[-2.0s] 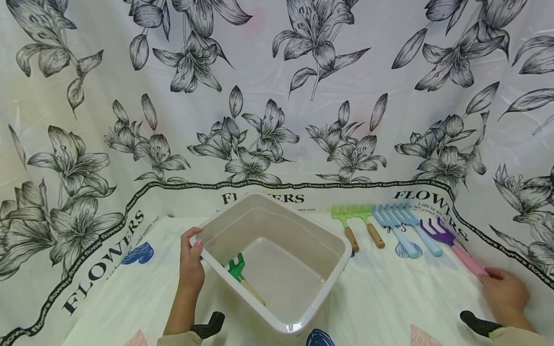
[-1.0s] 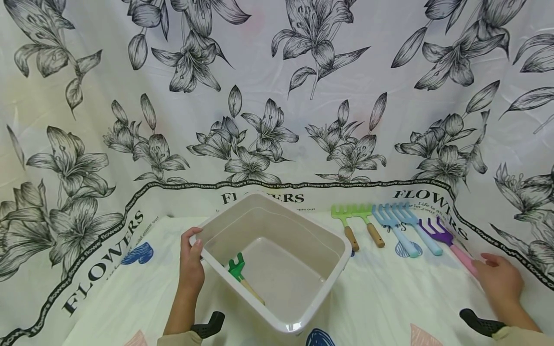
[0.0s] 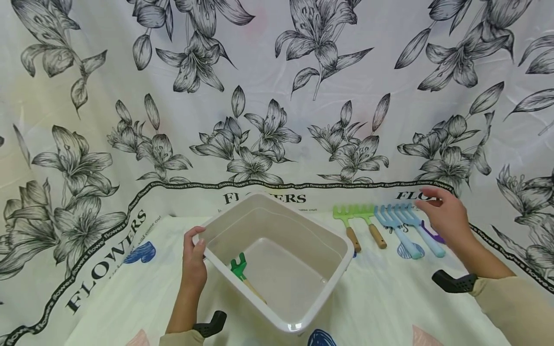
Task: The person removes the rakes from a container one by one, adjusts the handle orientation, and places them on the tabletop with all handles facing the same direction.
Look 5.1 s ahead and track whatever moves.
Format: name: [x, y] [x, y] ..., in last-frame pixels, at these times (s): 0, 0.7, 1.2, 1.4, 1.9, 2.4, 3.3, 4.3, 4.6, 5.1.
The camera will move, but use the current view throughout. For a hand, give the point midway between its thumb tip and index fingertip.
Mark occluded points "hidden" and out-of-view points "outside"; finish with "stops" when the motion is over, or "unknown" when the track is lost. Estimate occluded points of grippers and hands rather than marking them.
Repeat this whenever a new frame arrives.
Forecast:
dark green rake with wooden handle: [245, 279] [245, 279] [245, 279] [245, 279] [245, 279] [245, 279] [253, 273] [255, 239] [257, 233] [277, 214]
right hand: [413, 194] [331, 177] [275, 187] [261, 195] [231, 228] [233, 262] [241, 289] [245, 237] [248, 231] [276, 215]

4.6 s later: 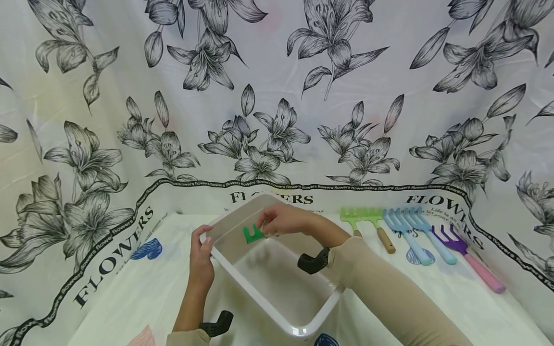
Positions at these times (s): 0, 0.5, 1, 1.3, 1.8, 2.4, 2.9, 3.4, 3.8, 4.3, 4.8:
dark green rake with wooden handle: [265, 234] [285, 215] [326, 201] [345, 212] [363, 236] [382, 251] [388, 264] [388, 274] stops
right hand: [256, 231] [284, 216] [325, 205] [342, 214] [356, 235] [374, 250] [380, 265] [382, 283] [383, 290] [376, 257] [353, 243]

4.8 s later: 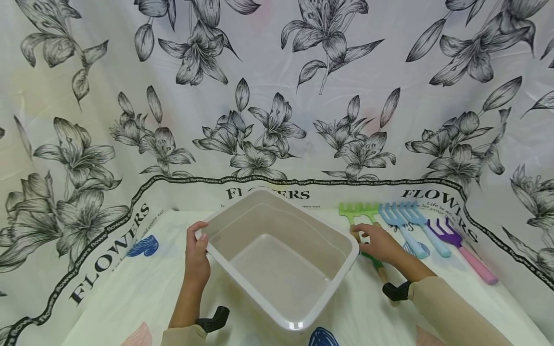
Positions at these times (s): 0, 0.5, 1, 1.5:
right hand: [349, 238] [343, 242] [344, 243] [369, 234]

